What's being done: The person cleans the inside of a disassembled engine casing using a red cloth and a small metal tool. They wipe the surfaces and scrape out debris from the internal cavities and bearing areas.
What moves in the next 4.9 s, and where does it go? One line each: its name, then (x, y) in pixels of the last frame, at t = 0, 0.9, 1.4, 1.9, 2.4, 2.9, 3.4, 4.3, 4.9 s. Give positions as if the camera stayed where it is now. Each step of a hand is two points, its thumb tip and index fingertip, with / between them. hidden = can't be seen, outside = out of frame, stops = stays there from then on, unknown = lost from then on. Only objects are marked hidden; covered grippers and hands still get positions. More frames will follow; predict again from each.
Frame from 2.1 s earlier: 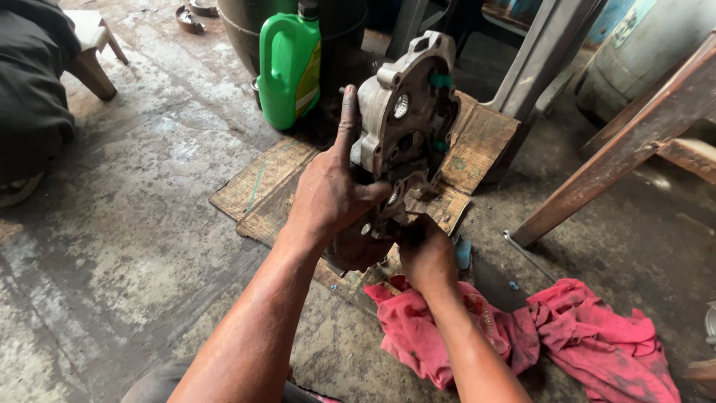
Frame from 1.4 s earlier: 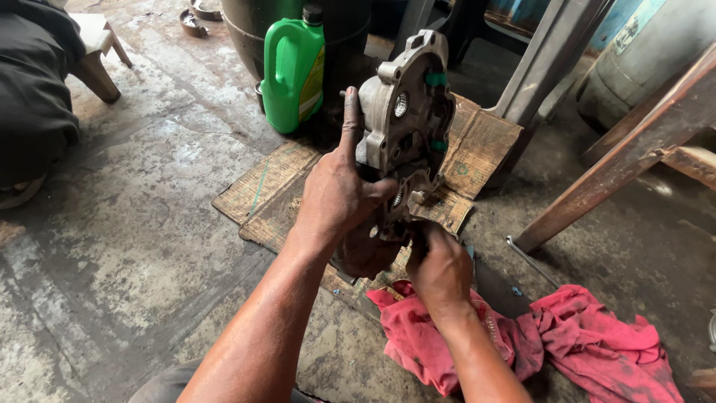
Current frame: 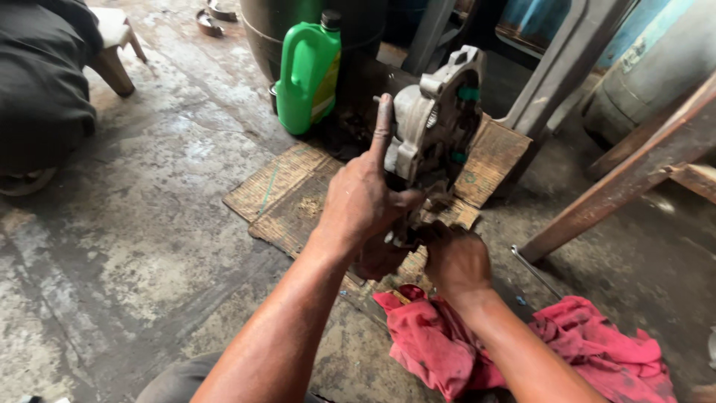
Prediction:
grey metal engine casing: (421, 163) (427, 159) (428, 159) (433, 160) (426, 161) (429, 159) (434, 156) (428, 158) (431, 162)
left hand: (420, 196)/(377, 90) (417, 198)/(386, 90) (416, 198)/(388, 90) (420, 199)/(398, 90) (414, 198)/(384, 90) stops
right hand: (435, 244)/(422, 231) (432, 230)/(414, 225) (437, 230)/(416, 221) (437, 230)/(418, 223) (429, 231)/(412, 227) (438, 227)/(423, 218) (428, 235)/(415, 225) stops

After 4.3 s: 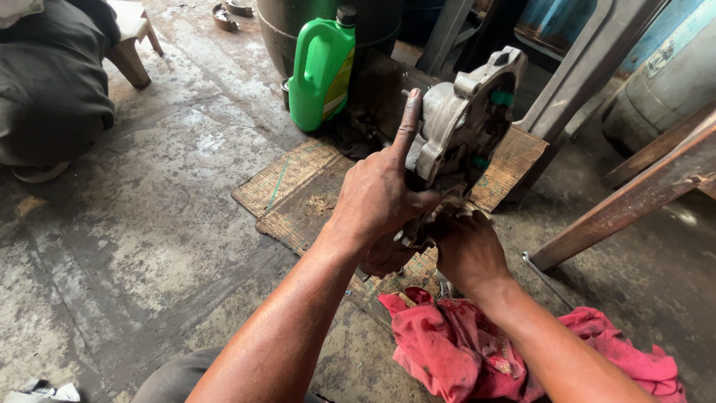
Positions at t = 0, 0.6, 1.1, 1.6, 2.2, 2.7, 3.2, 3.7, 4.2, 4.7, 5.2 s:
grey metal engine casing: (447, 161) (451, 165) (450, 164) (442, 162) (444, 164) (440, 165) (446, 167) (446, 168) (457, 168) (462, 159) (463, 167)
red cloth: (459, 349) (459, 349) (459, 349) (459, 349) (434, 316) (437, 317) (457, 303) (460, 323) (462, 310) (460, 346) (472, 346)
left hand: (432, 199)/(408, 84) (433, 201)/(410, 88) (437, 200)/(410, 82) (432, 198)/(404, 84) (425, 201)/(396, 87) (427, 203)/(402, 89) (444, 202)/(413, 83) (430, 201)/(402, 83) (442, 209)/(420, 88) (454, 195)/(439, 55) (473, 194)/(452, 60)
right hand: (439, 236)/(426, 229) (443, 237)/(429, 231) (439, 238)/(427, 231) (446, 309)/(457, 304) (407, 281)/(413, 247) (430, 265)/(425, 249) (450, 245)/(452, 221) (441, 266)/(432, 247) (419, 264)/(422, 248) (464, 382)/(462, 355) (443, 273)/(441, 264)

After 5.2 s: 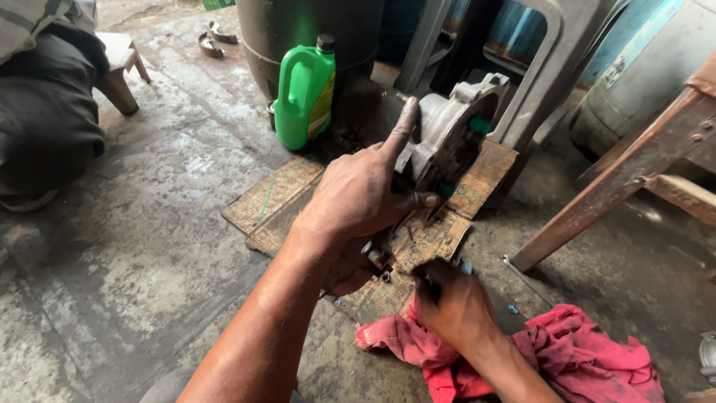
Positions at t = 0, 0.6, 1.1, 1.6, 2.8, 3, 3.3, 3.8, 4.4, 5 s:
grey metal engine casing: (423, 181) (425, 182) (425, 184) (424, 185) (401, 181) (399, 179) (394, 181) stops
left hand: (434, 205)/(405, 90) (426, 206)/(406, 100) (426, 205)/(406, 97) (425, 205)/(407, 99) (390, 195)/(376, 97) (389, 194)/(376, 96) (388, 193)/(373, 95) (388, 188)/(369, 95) (381, 191)/(362, 95) (375, 192)/(355, 101)
right hand: (419, 280)/(417, 272) (419, 244)/(412, 236) (410, 244)/(406, 241) (408, 242)/(400, 236) (391, 247)/(394, 241) (389, 247)/(389, 240) (387, 249)/(384, 241) (391, 257)/(383, 246) (373, 250)/(365, 242) (368, 246)/(361, 240)

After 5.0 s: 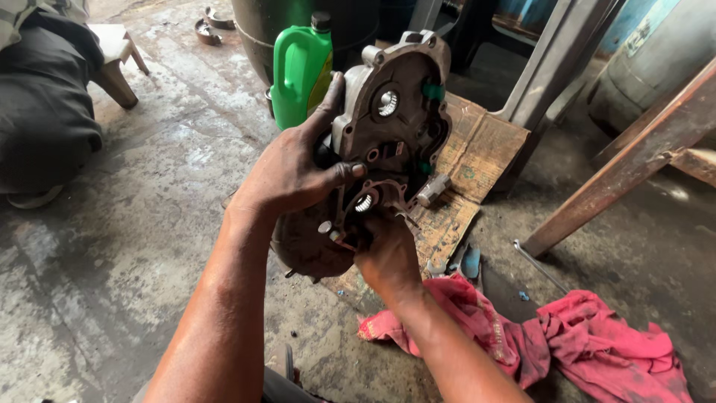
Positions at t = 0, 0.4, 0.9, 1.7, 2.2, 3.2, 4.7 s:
left hand: (360, 174)/(333, 74) (369, 174)/(341, 60) (366, 170)/(335, 66) (377, 172)/(342, 67) (384, 174)/(352, 64) (386, 179)/(358, 73) (387, 178)/(361, 69)
right hand: (360, 232)/(353, 225) (353, 228)/(356, 227) (372, 235)/(360, 226) (384, 235)/(366, 225) (384, 239)/(362, 235) (381, 236)/(365, 231) (393, 240)/(371, 227)

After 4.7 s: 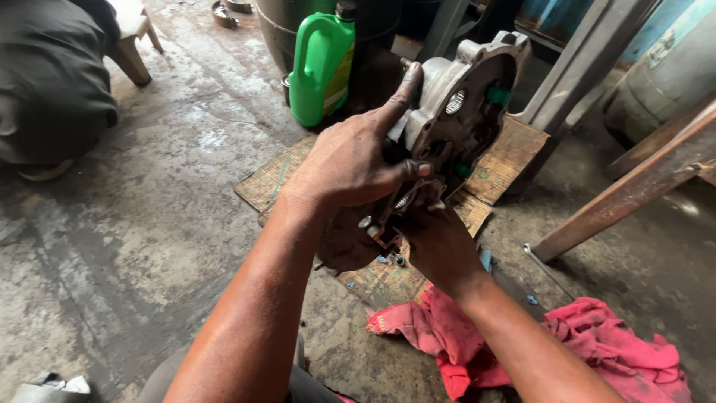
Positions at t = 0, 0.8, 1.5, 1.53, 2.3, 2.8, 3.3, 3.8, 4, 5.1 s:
grey metal engine casing: (427, 156) (419, 152) (419, 155) (420, 157) (411, 156) (406, 153) (407, 155) stops
red cloth: (445, 335) (445, 335) (445, 335) (445, 335) (445, 335) (445, 335) (445, 335) (455, 320) (463, 317) (445, 328)
left hand: (427, 173)/(412, 61) (415, 167)/(399, 60) (419, 167)/(403, 54) (419, 167)/(401, 55) (408, 166)/(383, 62) (401, 161)/(373, 57) (408, 162)/(387, 48) (407, 164)/(382, 59) (413, 168)/(393, 52) (408, 165)/(383, 60)
right hand: (418, 236)/(396, 222) (402, 228)/(392, 222) (384, 234)/(388, 225) (386, 234)/(387, 225) (398, 234)/(393, 225) (414, 237)/(400, 220) (428, 253)/(421, 240) (413, 255)/(413, 240) (389, 249)/(390, 229) (432, 308)/(444, 275)

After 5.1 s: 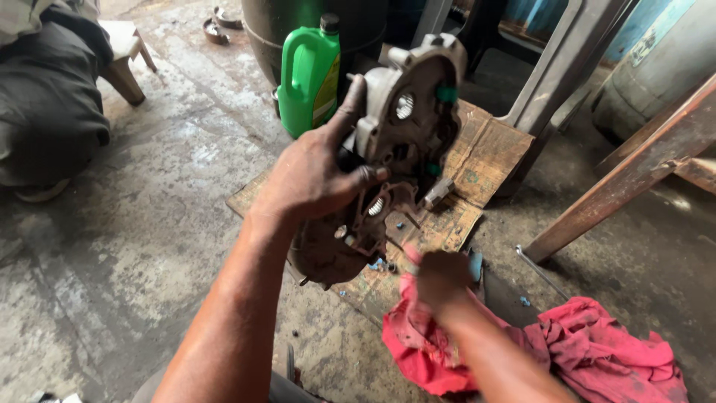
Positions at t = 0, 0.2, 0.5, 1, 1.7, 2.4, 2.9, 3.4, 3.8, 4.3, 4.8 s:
grey metal engine casing: (386, 163) (389, 162) (389, 157) (392, 158) (392, 161) (411, 158) (407, 159) (407, 159) (404, 161) (402, 159) (397, 162)
red cloth: (431, 334) (428, 321) (414, 312) (436, 356) stops
blue-backed dark sandpaper piece: (475, 266) (475, 266) (475, 266) (461, 261) (408, 233) (406, 229) (399, 243) (392, 246) (399, 250) (443, 242) (399, 237)
left hand: (382, 174)/(352, 73) (385, 175)/(360, 73) (386, 172)/(359, 66) (397, 169)/(362, 63) (390, 174)/(362, 65) (409, 172)/(386, 63) (421, 167)/(368, 69) (423, 167)/(369, 66) (420, 161)/(362, 65) (411, 161)/(355, 65) (419, 162)/(357, 65)
right hand: (422, 314)/(433, 280) (409, 243)/(416, 233) (394, 259)/(394, 249) (446, 263)/(469, 251) (405, 244)/(402, 228) (399, 258)/(400, 224) (406, 267)/(403, 248) (407, 269)/(400, 244) (406, 266)/(394, 239) (450, 250)/(443, 236) (399, 224)/(399, 218)

